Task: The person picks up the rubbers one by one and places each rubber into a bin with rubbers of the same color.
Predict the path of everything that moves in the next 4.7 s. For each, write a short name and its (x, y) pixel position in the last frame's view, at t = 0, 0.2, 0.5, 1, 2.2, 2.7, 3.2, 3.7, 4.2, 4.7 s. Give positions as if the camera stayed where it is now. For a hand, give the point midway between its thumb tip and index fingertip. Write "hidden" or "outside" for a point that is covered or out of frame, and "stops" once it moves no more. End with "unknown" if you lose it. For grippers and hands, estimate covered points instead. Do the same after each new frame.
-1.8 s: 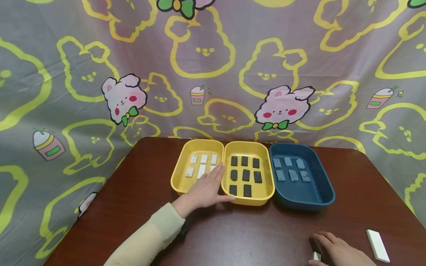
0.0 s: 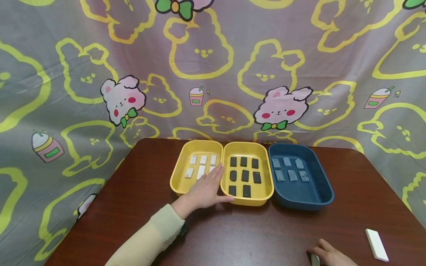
small white eraser: hidden hidden (310, 241) (292, 214) (214, 184) (192, 181) (185, 187) stops

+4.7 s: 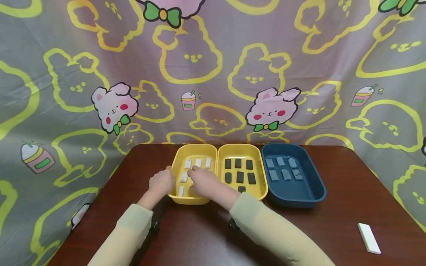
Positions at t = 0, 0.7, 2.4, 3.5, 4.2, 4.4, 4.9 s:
long white eraser: (369, 238) (369, 238) hidden hidden (264, 175) (248, 174) (219, 177)
right hand: (190, 183) (238, 179) unknown

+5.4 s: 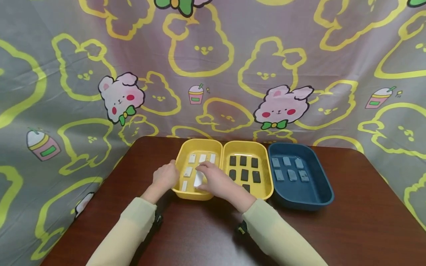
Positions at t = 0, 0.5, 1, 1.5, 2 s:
long white eraser: (198, 179) (195, 186) stops

